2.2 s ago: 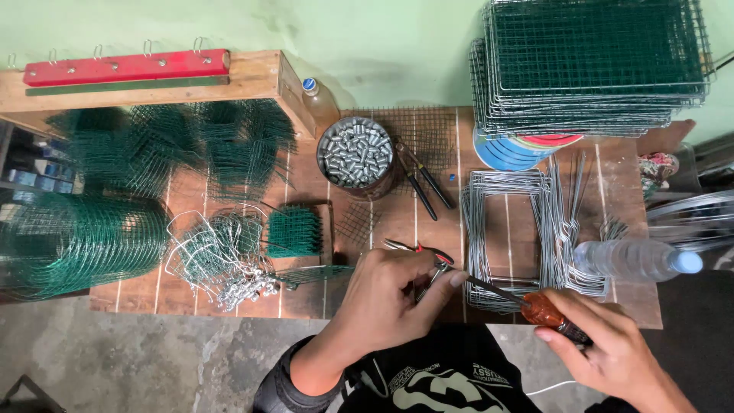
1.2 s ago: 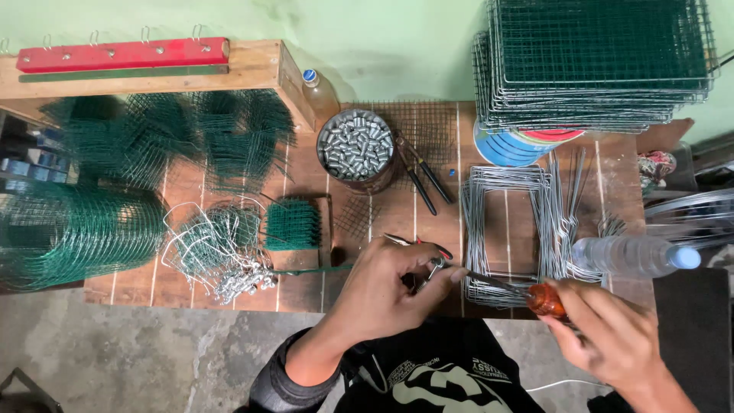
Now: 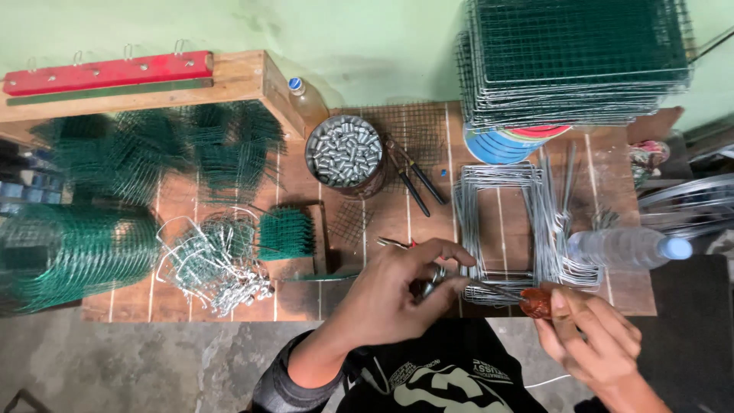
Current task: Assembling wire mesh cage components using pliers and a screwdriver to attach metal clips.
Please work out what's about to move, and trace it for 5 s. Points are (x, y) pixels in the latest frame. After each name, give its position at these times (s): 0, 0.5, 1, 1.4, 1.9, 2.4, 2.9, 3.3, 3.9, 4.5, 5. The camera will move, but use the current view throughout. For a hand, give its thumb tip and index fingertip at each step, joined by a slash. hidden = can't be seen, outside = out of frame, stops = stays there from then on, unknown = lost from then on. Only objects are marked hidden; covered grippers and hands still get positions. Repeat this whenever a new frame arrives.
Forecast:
orange-handled screwdriver: (529, 301) (521, 320) (519, 300) (524, 320) (519, 303) (514, 305) (514, 296) (513, 292) (525, 267) (475, 256) (467, 256)
wire-framed mesh panel with metal coil: (326, 278) (329, 264) (326, 270) (333, 264) (332, 273) (328, 269) (327, 277) (326, 267) (406, 240) (416, 247) (399, 295)
left hand: (460, 286)/(467, 263) (457, 289)/(459, 277) (453, 272)/(454, 255) (455, 283)/(455, 255) (458, 277)/(458, 244) (452, 274)/(453, 235) (454, 276)/(455, 237) (457, 267)/(448, 222) (395, 219)/(411, 191) (352, 211)/(367, 190) (351, 239)/(364, 216)
right hand: (542, 306)/(557, 290) (544, 344)/(530, 312) (532, 316)/(543, 291) (543, 358)/(530, 307) (528, 322)/(541, 291) (527, 335)/(526, 295) (523, 306)/(535, 283) (521, 315)/(533, 283) (525, 291)/(533, 263) (484, 275)/(487, 257) (476, 273)/(477, 250)

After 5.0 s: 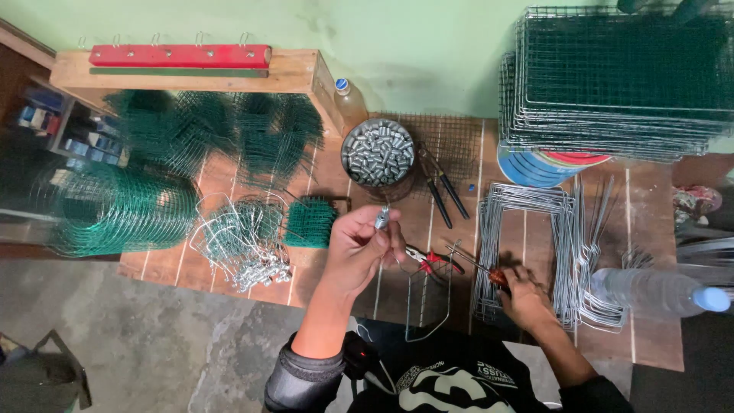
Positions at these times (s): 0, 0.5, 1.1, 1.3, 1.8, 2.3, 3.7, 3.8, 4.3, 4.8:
orange-handled screwdriver: (493, 274) (477, 267) (468, 263) (468, 263) (468, 263) (468, 263) (468, 263) (468, 263) hidden hidden
red-handled needle-nose pliers: (424, 259) (424, 259) (420, 258) (423, 264) (471, 255) (468, 258) (473, 277) (474, 277) (480, 266) (475, 261)
wire-framed mesh panel with metal coil: (422, 296) (391, 293) (364, 316) (356, 322) (374, 301) (391, 288) (398, 280) (399, 279) (403, 280) (417, 277)
left hand: (382, 235)/(397, 215) (397, 238)/(417, 228) (358, 225)/(375, 235) (351, 221)/(370, 233) (380, 225)/(392, 229) (387, 235)/(397, 229) (392, 253)/(402, 247) (393, 254)/(403, 248) (398, 249)/(412, 247) (400, 248)/(405, 232)
right hand: (500, 295)/(503, 272) (476, 260)/(475, 244) (424, 276)/(428, 257) (429, 277)/(433, 260) (481, 282)/(496, 271) (475, 290)/(496, 283) (473, 297)/(501, 305) (476, 298)/(502, 305) (482, 292)/(503, 278) (467, 280)/(496, 275)

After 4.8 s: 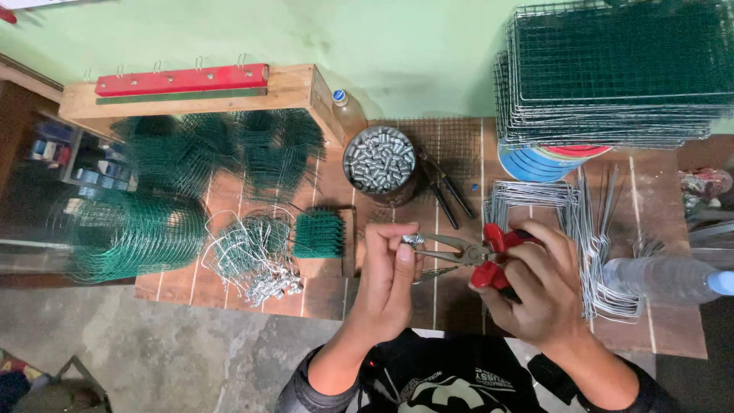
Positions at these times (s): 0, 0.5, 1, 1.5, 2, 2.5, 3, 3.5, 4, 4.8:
red-handled needle-nose pliers: (484, 256) (483, 258) (478, 255) (481, 256) (500, 265) (523, 266) (473, 271) (477, 272) (490, 267) (497, 275)
wire-framed mesh panel with metal coil: (427, 275) (438, 284) (436, 298) (442, 284) (461, 282) (469, 295) (400, 269) (347, 249) (347, 235) (337, 220)
left hand: (408, 247)/(412, 231) (420, 255)/(420, 239) (407, 248)/(422, 239) (409, 263)/(419, 254) (442, 274)/(444, 257) (464, 282)/(458, 265) (420, 277)/(414, 258) (419, 270)/(434, 251) (433, 275)/(439, 258) (450, 294)/(435, 272)
right hand: (477, 276)/(506, 269) (478, 274)/(503, 271) (474, 269)/(493, 266) (487, 269)/(504, 264) (495, 278)/(521, 270) (509, 271)/(545, 272) (472, 277)/(484, 270) (470, 293)/(483, 278) (488, 281)/(497, 270) (484, 285)/(512, 268)

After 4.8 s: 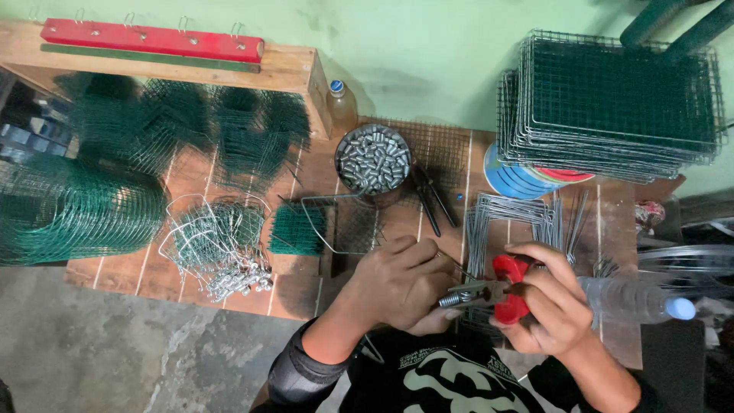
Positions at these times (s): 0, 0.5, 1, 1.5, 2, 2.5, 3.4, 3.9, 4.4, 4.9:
red-handled needle-nose pliers: (501, 293) (518, 302) (520, 309) (514, 319) (517, 339) (512, 334) (516, 336) (522, 344) (522, 342) (526, 332)
wire-framed mesh panel with metal coil: (344, 225) (336, 217) (352, 203) (376, 199) (396, 215) (398, 213) (402, 220) (403, 224) (397, 223) (395, 213)
left hand: (458, 309)/(443, 286) (465, 324)/(427, 296) (457, 326)/(425, 305) (445, 338)/(417, 309) (448, 366)/(420, 323) (451, 360)/(420, 320) (455, 362)/(437, 331) (467, 359)/(444, 332) (471, 347)/(439, 324) (472, 325)/(435, 305)
right hand: (488, 302)/(515, 287) (526, 334)/(550, 302) (545, 342)/(554, 309) (541, 356)/(550, 327) (549, 382)/(571, 338) (542, 378)/(560, 343) (538, 377)/(553, 343) (550, 382)/(555, 352) (538, 376)/(547, 353) (539, 368)/(551, 343)

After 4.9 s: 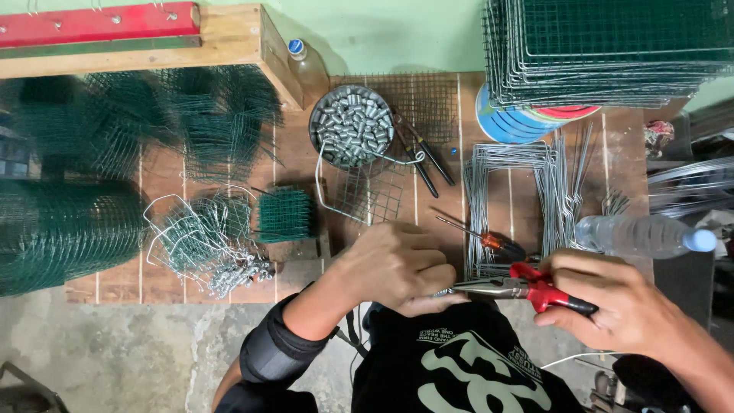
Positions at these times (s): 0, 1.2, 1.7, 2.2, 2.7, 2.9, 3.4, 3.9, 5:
red-handled needle-nose pliers: (524, 288) (519, 251) (492, 233) (490, 233) (496, 233) (494, 231) (495, 205) (495, 202) (505, 222)
wire-framed mesh panel with metal coil: (365, 186) hidden hidden hidden hidden hidden (437, 247) (386, 276) (388, 283)
left hand: (463, 297)/(422, 280) (430, 249)/(434, 250) (419, 212)/(447, 256) (428, 211)/(460, 255) (433, 213)/(418, 255) (432, 210)/(420, 254) (423, 186)/(445, 199) (432, 178)/(438, 194) (445, 209)/(454, 219)
right hand: (540, 324)/(551, 295) (521, 286)/(552, 257) (483, 257)/(515, 224) (478, 255)/(522, 233) (493, 247)/(532, 233) (484, 257)/(526, 230) (477, 234)/(518, 216) (488, 234)/(522, 211) (500, 256)/(538, 230)

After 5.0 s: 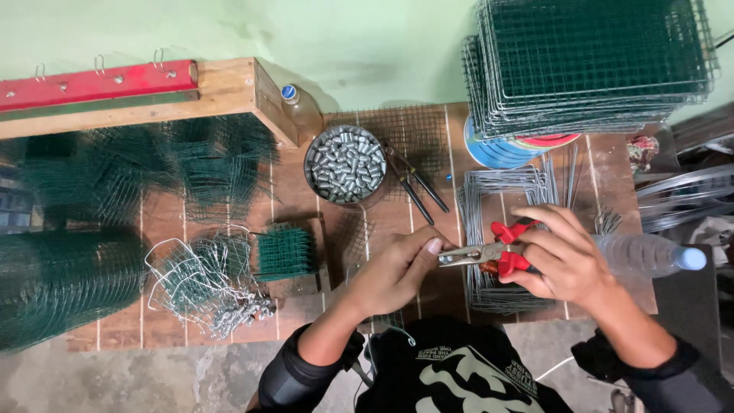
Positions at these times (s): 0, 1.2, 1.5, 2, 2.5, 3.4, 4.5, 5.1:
red-handled needle-nose pliers: (498, 251) (476, 238) (484, 224) (463, 222) (478, 209) (424, 225) (396, 268) (356, 317)
wire-framed mesh panel with metal coil: (388, 320) (412, 295) (415, 271) (432, 261) (457, 267) (432, 270) (212, 268) (343, 279)
left hand: (438, 244)/(448, 252) (422, 229)/(435, 224) (401, 217)/(411, 207) (366, 205)/(376, 191) (386, 227)/(392, 206) (368, 260)/(363, 237) (276, 338)/(280, 332) (349, 306)/(323, 335)
right hand: (496, 286)/(530, 258) (467, 263)/(497, 249) (481, 252)/(488, 238) (455, 256)/(460, 245) (473, 234)/(486, 247) (437, 241)/(431, 232) (417, 271)/(421, 260) (368, 253)/(355, 246)

